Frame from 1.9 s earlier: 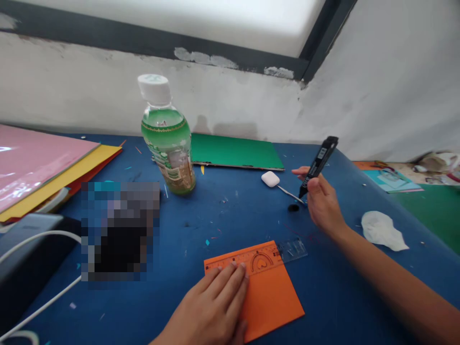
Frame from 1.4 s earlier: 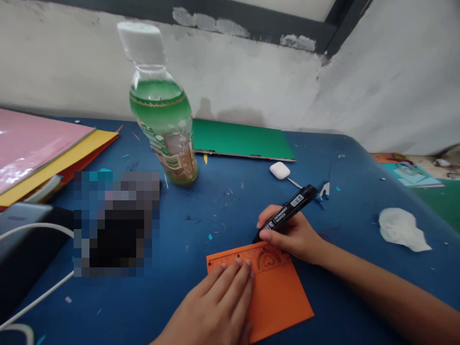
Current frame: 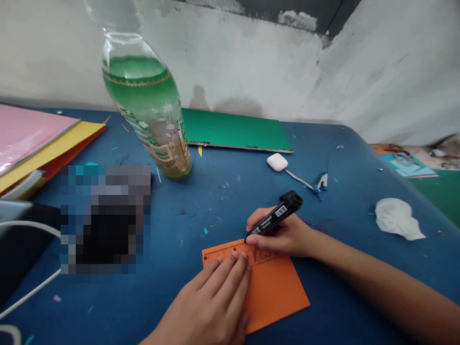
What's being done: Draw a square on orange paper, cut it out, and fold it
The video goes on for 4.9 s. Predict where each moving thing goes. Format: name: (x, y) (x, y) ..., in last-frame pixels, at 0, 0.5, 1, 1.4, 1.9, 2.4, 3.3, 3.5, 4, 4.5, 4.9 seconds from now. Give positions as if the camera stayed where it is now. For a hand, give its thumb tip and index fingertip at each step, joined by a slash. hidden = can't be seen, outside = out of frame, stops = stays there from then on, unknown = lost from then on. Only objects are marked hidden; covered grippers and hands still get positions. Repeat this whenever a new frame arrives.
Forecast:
black marker pen: (274, 216) (242, 229) (230, 231) (246, 211) (309, 257) (307, 248) (327, 239) (311, 222) (285, 238) (301, 278) (302, 275)
clear plastic ruler: (254, 254) (256, 253) (255, 254) (255, 255) (254, 254) (259, 249) (272, 216) (259, 208) (231, 225) (251, 268) (247, 267)
folded orange paper: (257, 285) (257, 285) (257, 285) (257, 285) (257, 285) (254, 286) (277, 266) (263, 268) (234, 264) (230, 262) (230, 262)
left hand: (247, 306)/(253, 269) (250, 310)/(251, 272) (248, 306)/(249, 272) (250, 310)/(251, 271) (253, 332)/(251, 276) (219, 313)/(223, 240) (260, 315)/(245, 249) (266, 322)/(262, 301) (255, 311)/(258, 307) unknown
right hand: (247, 241)/(248, 235) (216, 255)/(221, 249) (202, 265)/(204, 254) (213, 240)/(215, 232) (285, 263)/(279, 243) (289, 251)/(280, 240) (304, 235)/(298, 215) (286, 227)/(284, 205) (267, 236)/(257, 222) (286, 263)/(276, 271) (286, 261)/(276, 266)

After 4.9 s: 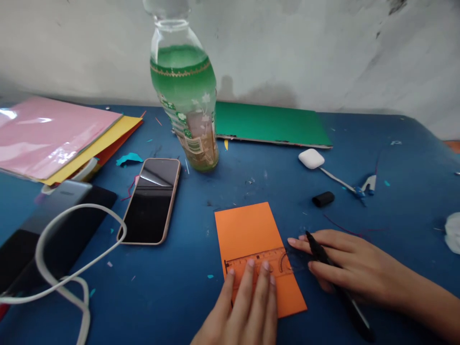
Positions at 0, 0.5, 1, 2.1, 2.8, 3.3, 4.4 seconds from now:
black marker pen: (338, 285) (335, 281) (336, 282) (337, 285) (339, 285) (306, 259) (293, 236)
right hand: (318, 266)/(306, 269) (318, 263)/(305, 267) (318, 266)/(309, 267) (318, 268)/(308, 269) (319, 267)/(309, 267) (264, 272)/(244, 271) (263, 248)/(257, 259)

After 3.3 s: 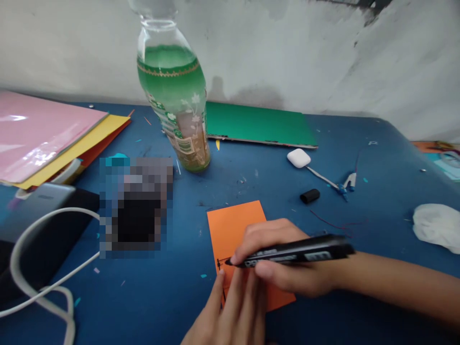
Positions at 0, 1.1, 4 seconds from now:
black marker pen: (293, 253) (283, 232) (373, 245)
clear plastic ruler: (260, 266) (263, 264) (304, 233)
folded orange paper: (247, 251) (247, 251) (241, 237)
left hand: (272, 332)/(265, 283) (279, 340)/(266, 278) (227, 259)/(239, 230)
right hand: (255, 268)/(236, 268) (254, 245)/(249, 256) (346, 247)/(331, 225)

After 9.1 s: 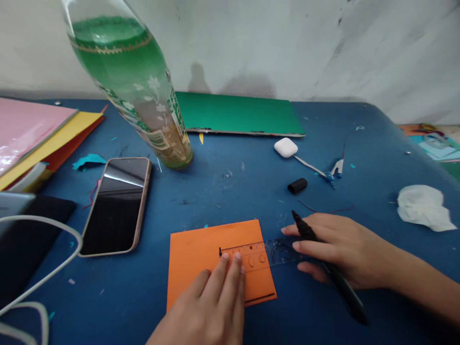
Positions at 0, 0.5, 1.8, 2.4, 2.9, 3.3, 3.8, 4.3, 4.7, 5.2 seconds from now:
black marker pen: hidden (243, 216) (325, 264) (326, 267) (326, 267) (326, 267) (325, 266) (354, 276) (248, 216) (249, 226)

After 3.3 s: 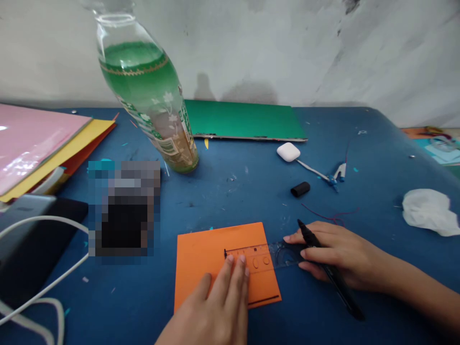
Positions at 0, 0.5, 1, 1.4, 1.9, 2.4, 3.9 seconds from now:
black marker pen: (329, 268) (328, 268) (355, 275) (252, 218) (254, 227) (295, 222) (251, 222)
clear plastic ruler: (271, 256) (271, 256) (271, 256) (267, 261) (267, 264) (267, 258) (265, 262)
right hand: (307, 259)/(301, 258) (307, 259)/(299, 258) (302, 260)/(284, 256) (223, 238)/(227, 249) (227, 247)/(229, 257) (261, 239)/(263, 247) (224, 247)/(228, 258)

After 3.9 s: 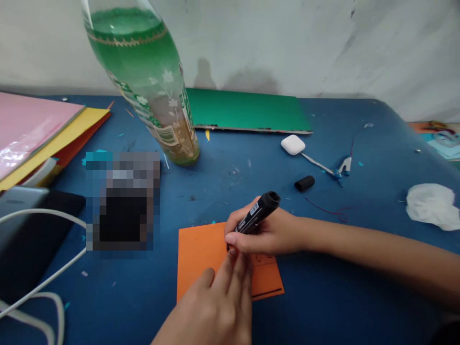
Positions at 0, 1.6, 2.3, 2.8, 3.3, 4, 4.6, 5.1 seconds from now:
black marker pen: (255, 216) (378, 265) (410, 203) outside (361, 265) (334, 264) (332, 266) (332, 267)
clear plastic ruler: (269, 256) (295, 245) (347, 195) (386, 198) (289, 261) (278, 253) stops
folded orange paper: (228, 264) (228, 264) (329, 324) (289, 314) (260, 319) (256, 290) stops
left hand: (244, 293)/(252, 269) (213, 255)/(203, 242) (306, 332)/(303, 278) (287, 324)/(263, 277) outside (261, 306)/(273, 284) (260, 300)/(271, 272) (264, 297)/(271, 269)
right hand: (228, 241)/(232, 252) (341, 247)/(338, 249) (358, 201)/(370, 179) (413, 210)/(424, 181) (323, 257)/(314, 249) (311, 254)/(308, 260) (311, 250)/(305, 255) (310, 248)/(301, 250)

